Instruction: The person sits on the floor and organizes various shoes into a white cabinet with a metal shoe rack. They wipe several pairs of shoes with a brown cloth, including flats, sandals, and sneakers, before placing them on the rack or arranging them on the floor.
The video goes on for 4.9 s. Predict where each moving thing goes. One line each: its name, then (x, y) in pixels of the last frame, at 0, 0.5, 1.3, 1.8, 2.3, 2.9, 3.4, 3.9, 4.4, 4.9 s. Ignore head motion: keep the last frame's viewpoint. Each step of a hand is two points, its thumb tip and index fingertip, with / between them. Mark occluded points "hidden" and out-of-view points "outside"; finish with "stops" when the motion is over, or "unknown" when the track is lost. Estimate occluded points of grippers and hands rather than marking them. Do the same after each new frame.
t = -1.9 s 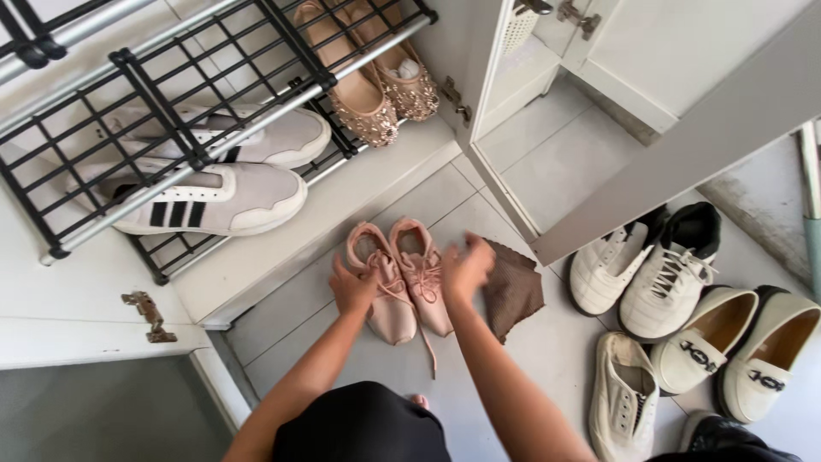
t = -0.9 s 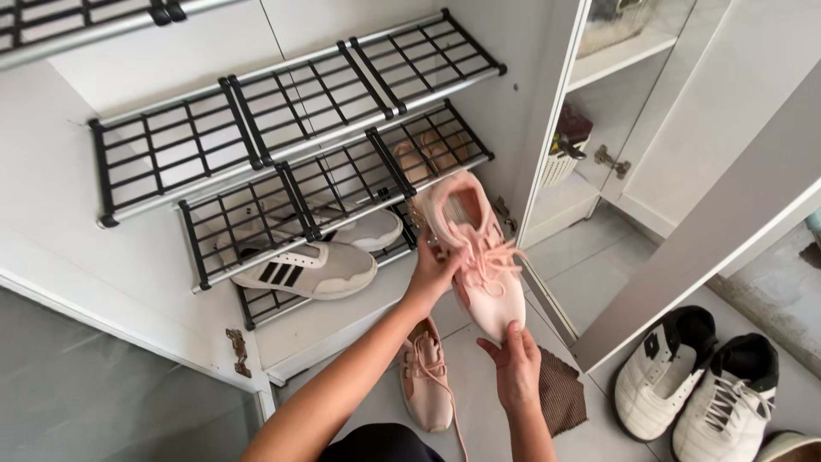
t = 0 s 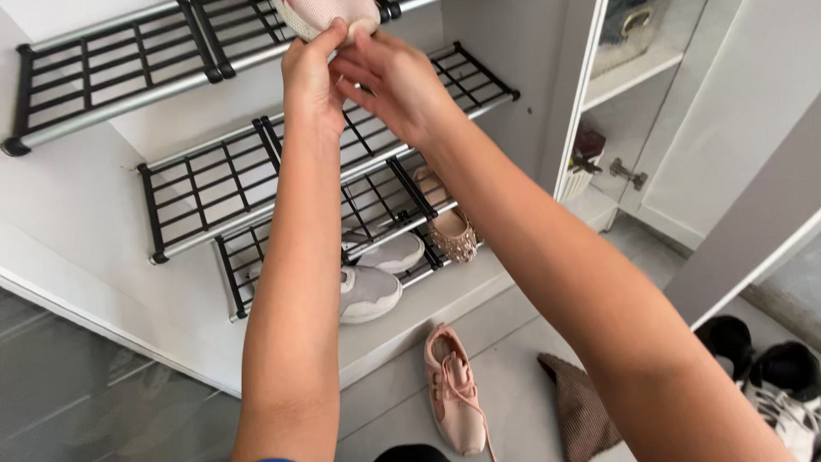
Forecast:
pink lace-up sneaker: (327, 15) outside outside outside outside outside outside outside outside outside
pink lace-up sneaker: (455, 391) (455, 391) (482, 353) (479, 207) (245, 32) outside outside outside outside outside
left hand: (340, 20)/(345, 19) outside/(336, 13) (450, 345)/(442, 340) (443, 242)/(430, 230) (331, 134)/(310, 140) (194, 127)/(124, 121) (138, 79)/(115, 70) (273, 26)/(250, 15) (331, 40)/(250, 9) (393, 112)/(364, 84)
right hand: (364, 23)/(345, 29) (447, 316)/(453, 314) (496, 354)/(492, 348) (497, 258)/(499, 238) (413, 174)/(402, 170) (257, 112)/(253, 129) (224, 29)/(204, 6) (386, 34)/outside (360, 72)/(371, 63) (387, 23)/(389, 12)

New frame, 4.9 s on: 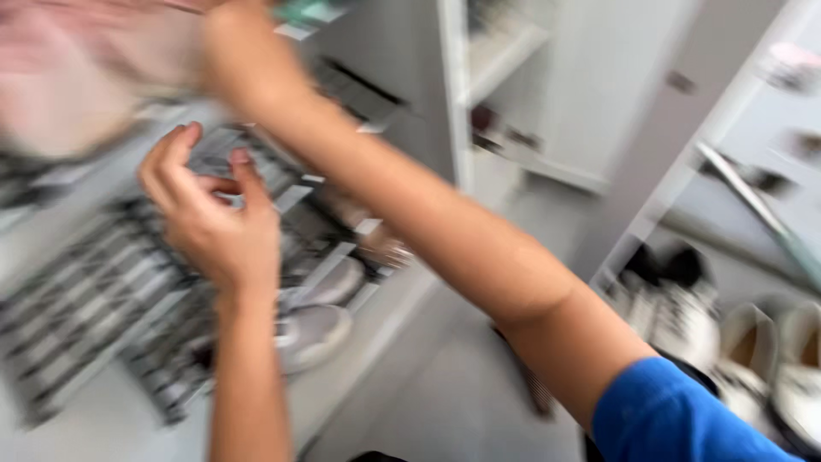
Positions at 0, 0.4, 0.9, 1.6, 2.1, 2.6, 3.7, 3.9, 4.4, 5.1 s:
black sneaker with scuffed toe: hidden outside outside outside (573, 383) (533, 388) (280, 285) (45, 266) outside outside
black sneaker: hidden outside outside outside (622, 409) (565, 406) (453, 348) outside hidden outside
left hand: (243, 169)/(196, 149) (546, 386)/(547, 370) outside/(714, 448) (738, 436)/(720, 401) (512, 395)/(498, 386) (528, 425)/(495, 384) (249, 294)/(258, 265) (11, 305)/(75, 261) outside outside
right hand: (219, 61)/(218, 48) (565, 337)/(547, 331) outside outside (575, 389)/(585, 373) (574, 452)/(588, 440) (509, 337)/(474, 295) (395, 298)/(362, 254) (35, 217)/(41, 219) outside

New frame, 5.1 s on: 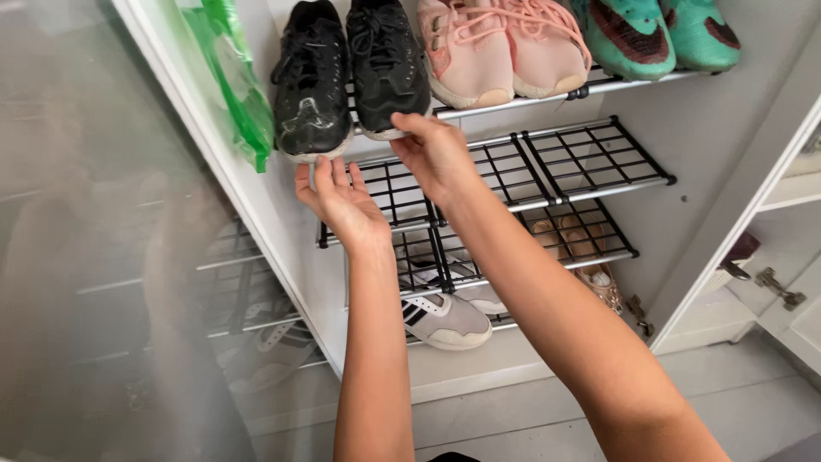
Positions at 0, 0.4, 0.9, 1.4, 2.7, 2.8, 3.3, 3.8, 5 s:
black sneaker with scuffed toe: (312, 80) (251, 40) stops
black sneaker: (387, 67) (371, 84) hidden hidden hidden hidden hidden hidden hidden
left hand: (316, 154)/(304, 158) (318, 145)/(326, 160) (620, 288)/(607, 269) outside outside outside outside outside outside
right hand: (400, 107)/(399, 107) (384, 110)/(401, 106) (632, 300)/(646, 276) outside unknown

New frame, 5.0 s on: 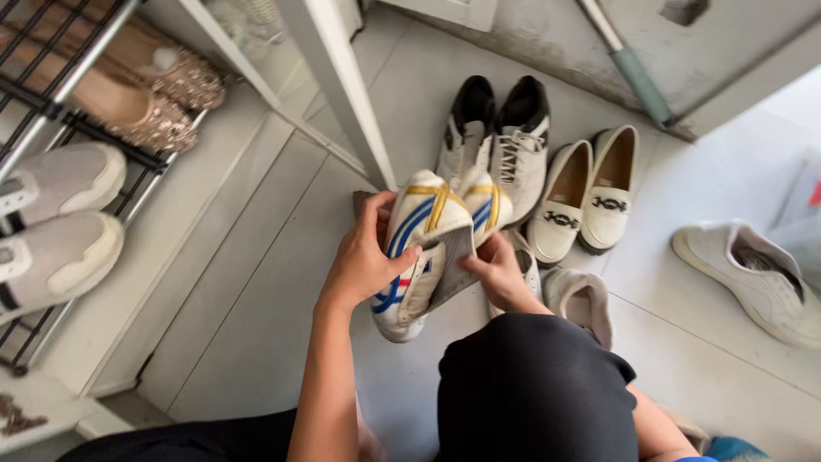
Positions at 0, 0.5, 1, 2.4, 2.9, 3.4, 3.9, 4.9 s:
white sneaker with blue and red stripes: (410, 254) (265, 298) (247, 302) (247, 302) (247, 302) (247, 302) (247, 302) (255, 265)
white sneaker with blue and red stripes: (480, 216) (291, 241) (308, 226) (164, 247) hidden hidden outside hidden
left hand: (420, 250)/(394, 195) (244, 268)/(184, 274) (335, 250)/(313, 254) (202, 225)/(233, 207) outside outside (172, 192)/(138, 171) (237, 267)/(212, 235)
right hand: (461, 259)/(458, 231) (329, 264)/(316, 238) (345, 255)/(363, 247) (297, 220)/(262, 245) outside outside outside (276, 286)/(289, 264)

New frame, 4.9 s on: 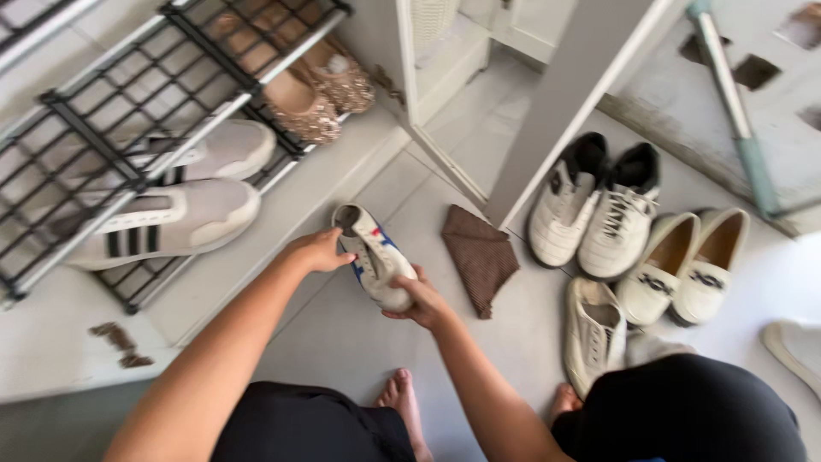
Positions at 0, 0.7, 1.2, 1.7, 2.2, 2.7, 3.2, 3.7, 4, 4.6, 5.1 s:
white sneaker with blue and red stripes: (376, 259) (436, 246) (408, 213) (307, 22) outside outside hidden hidden hidden hidden hidden
white laceless leather sneaker: (657, 349) (657, 349) (657, 349) (657, 349) (657, 349) (657, 349) (657, 349) (657, 349) (657, 349) (733, 432) outside
white laceless canvas shoe: (595, 334) (595, 334) (595, 334) (595, 334) (595, 334) (595, 334) (595, 334) (609, 381) (629, 374) (613, 358) (656, 373)
left hand: (356, 257)/(337, 222) (375, 277)/(366, 249) (403, 242)/(400, 244) (327, 113)/(299, 84) outside outside (454, 219)/(450, 191) (605, 372)/(614, 334) (632, 380)/(646, 355) (624, 356)/(620, 343) (662, 375)/(646, 352)
right hand: (389, 283)/(398, 266) (449, 299)/(439, 269) (426, 271)/(435, 248) (374, 157)/(385, 130) outside outside (515, 282)/(494, 266) (638, 346)/(642, 323) (750, 445)/(779, 442) outside outside

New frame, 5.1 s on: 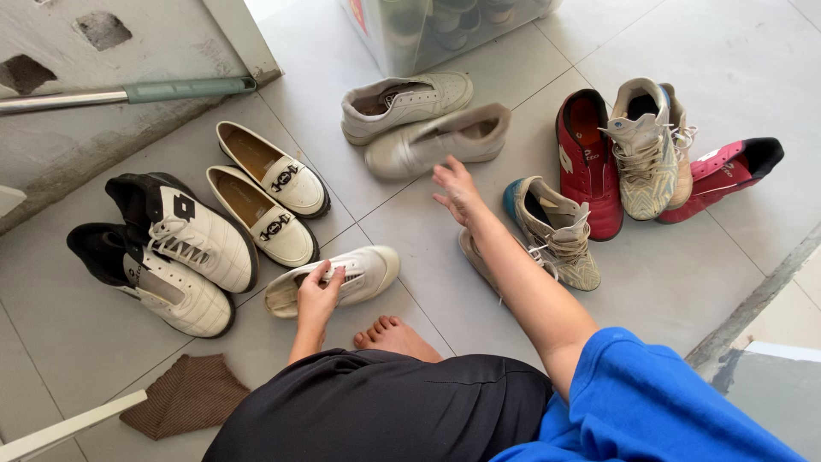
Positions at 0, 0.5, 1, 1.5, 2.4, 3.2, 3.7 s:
white laceless canvas shoe: (333, 281) (358, 248) (356, 243) (360, 243) (339, 256) (286, 337) (286, 337)
tan shoe with white laces: (494, 263) (507, 274) (455, 247) (447, 250) stops
white cleat with blue sole: (552, 231) (552, 231) (561, 229) (533, 221) stops
red soccer shoe with gum sole: (590, 163) (590, 163) (590, 163) (590, 163) (564, 146) (209, 381) (264, 430)
left hand: (340, 272)/(328, 265) (325, 255)/(335, 245) (346, 258)/(349, 252) (354, 264)/(357, 257) (352, 266)/(352, 254) (225, 377)/(137, 398) (293, 422)/(221, 434)
right hand: (439, 171)/(444, 165) (475, 269)/(496, 217) (487, 207)/(509, 180) (448, 229)/(448, 214) (569, 138)/(580, 125) (239, 337)/(227, 354) (287, 387)/(287, 390)

